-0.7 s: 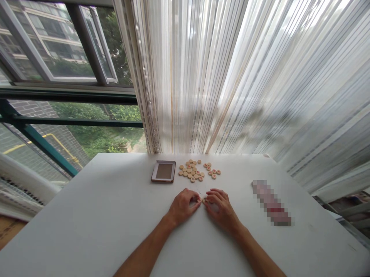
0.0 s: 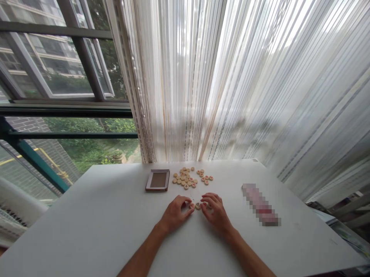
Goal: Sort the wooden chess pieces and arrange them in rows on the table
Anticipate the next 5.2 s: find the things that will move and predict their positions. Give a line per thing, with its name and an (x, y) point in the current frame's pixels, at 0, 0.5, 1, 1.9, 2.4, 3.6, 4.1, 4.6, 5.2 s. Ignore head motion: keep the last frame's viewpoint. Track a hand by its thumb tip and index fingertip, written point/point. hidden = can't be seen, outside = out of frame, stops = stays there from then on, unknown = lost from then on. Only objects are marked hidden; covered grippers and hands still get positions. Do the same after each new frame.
left hand: (193, 209)/(192, 203) (187, 189)/(187, 190) (196, 170)/(197, 168) (187, 178)/(189, 178) (188, 177)/(188, 176) (183, 189)/(181, 185) (188, 175)/(187, 174) (190, 169)/(190, 167) (191, 173)/(192, 172)
right hand: (203, 204)/(201, 202) (219, 175)/(218, 177) stops

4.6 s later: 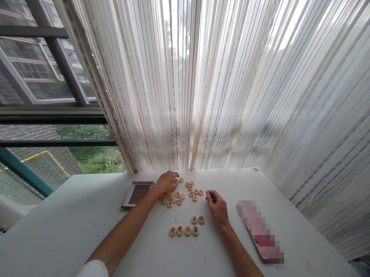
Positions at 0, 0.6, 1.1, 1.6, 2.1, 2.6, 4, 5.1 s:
round wooden chess piece with black character: (176, 179) (176, 188) (168, 206) (173, 221) (178, 227) (190, 210) (178, 225) (178, 226)
left hand: (178, 181)/(179, 178) (174, 189)/(177, 186) (168, 210)/(167, 206) (173, 227)/(171, 220) (177, 237)/(176, 227) (167, 218)/(169, 218) (172, 225)/(176, 233) (178, 232)/(180, 222)
right hand: (208, 193)/(206, 194) (208, 193)/(206, 194) (208, 193)/(207, 194) (185, 222)/(182, 221) (178, 226)/(182, 225) (191, 213)/(189, 206) (180, 232)/(176, 224) (178, 230)/(179, 224)

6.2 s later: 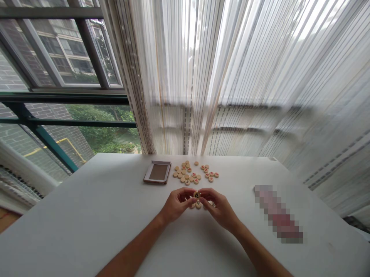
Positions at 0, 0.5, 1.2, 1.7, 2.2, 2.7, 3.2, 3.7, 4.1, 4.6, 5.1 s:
round wooden chess piece with black character: (197, 195) (196, 196) (197, 199) (198, 195) (198, 201) (197, 205) (198, 217) (197, 216) (197, 213) stops
left hand: (197, 200)/(197, 193) (198, 201)/(195, 196) (197, 197)/(199, 200) (197, 198)/(197, 193) (199, 205)/(202, 196) (199, 212)/(199, 203) (200, 225)/(200, 213) (199, 222)/(198, 213) (199, 220)/(199, 211) (199, 218)/(200, 212) (193, 207)/(195, 202)
right hand: (200, 199)/(198, 194) (198, 202)/(197, 198) (197, 205)/(199, 201) (201, 201)/(198, 192) (199, 200)/(202, 198) (214, 186)/(212, 184) (222, 180)/(222, 179) (223, 180)/(222, 179) (224, 179)/(223, 178) (227, 178)/(227, 177) (228, 178)/(227, 178)

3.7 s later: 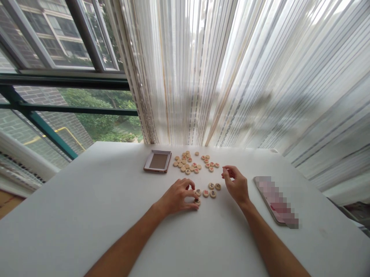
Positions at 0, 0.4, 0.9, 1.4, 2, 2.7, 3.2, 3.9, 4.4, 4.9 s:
round wooden chess piece with black character: (207, 157) (207, 157) (207, 157) (207, 157) (207, 157) (207, 157) (207, 157) (210, 154) (213, 151) (203, 172)
left hand: (199, 208)/(198, 200) (200, 206)/(199, 198) (199, 205)/(200, 200) (194, 194)/(195, 190) (198, 204)/(199, 197) (198, 205)/(200, 199) (199, 205)/(200, 199) (184, 174)/(186, 174) (184, 173)/(185, 175) (189, 179)/(191, 178)
right hand: (224, 169)/(223, 168) (225, 169)/(224, 168) (228, 168)/(227, 167) (229, 168)/(228, 168) (228, 168)/(226, 168) (227, 169)/(226, 168) (228, 169)/(226, 169) (210, 158)/(207, 154) (209, 152)/(209, 150) (208, 175)/(204, 170)

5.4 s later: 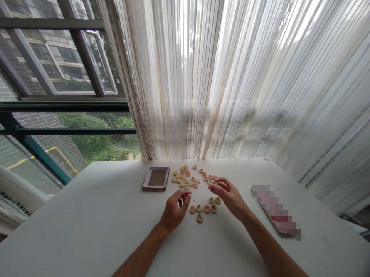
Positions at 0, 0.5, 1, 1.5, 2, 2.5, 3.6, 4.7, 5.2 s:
round wooden chess piece with black character: (210, 185) (202, 197) (196, 198) (198, 201) (198, 204) (195, 200) (194, 203) (197, 200) (199, 205)
left hand: (191, 197)/(192, 195) (195, 199)/(195, 194) (197, 201)/(196, 198) (201, 207)/(200, 199) (201, 212)/(202, 203) (198, 206)/(199, 195) (199, 207)/(195, 203) (199, 205)/(198, 197) (202, 211)/(203, 205)
right hand: (216, 185)/(215, 183) (203, 201)/(204, 196) (200, 206)/(198, 199) (201, 201)/(200, 200) (201, 202)/(201, 204) (200, 205)/(198, 198) (199, 209)/(195, 206) (202, 204)/(198, 198) (199, 206)/(202, 205)

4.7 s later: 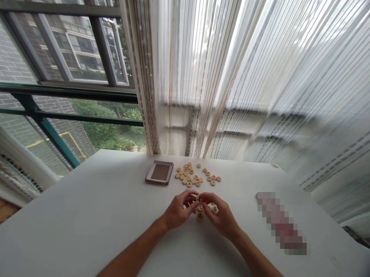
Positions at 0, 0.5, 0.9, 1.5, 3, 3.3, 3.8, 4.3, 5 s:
round wooden chess piece with black character: (199, 199) (201, 204) (200, 203) (199, 198) (202, 200) (201, 198) (200, 200) (200, 207) (200, 202)
left hand: (201, 204)/(200, 195) (203, 210)/(204, 204) (202, 209)/(202, 201) (200, 203)/(202, 196) (200, 202)/(202, 196) (201, 202)/(201, 195) (202, 206)/(202, 197) (204, 212)/(204, 205) (202, 208)/(201, 200)
right hand: (204, 203)/(200, 197) (201, 205)/(203, 204) (204, 201)/(203, 202) (202, 204)/(201, 198) (203, 205)/(203, 199) (205, 203)/(201, 196) (204, 204)/(202, 198) (201, 206)/(205, 207) (204, 203)/(203, 201)

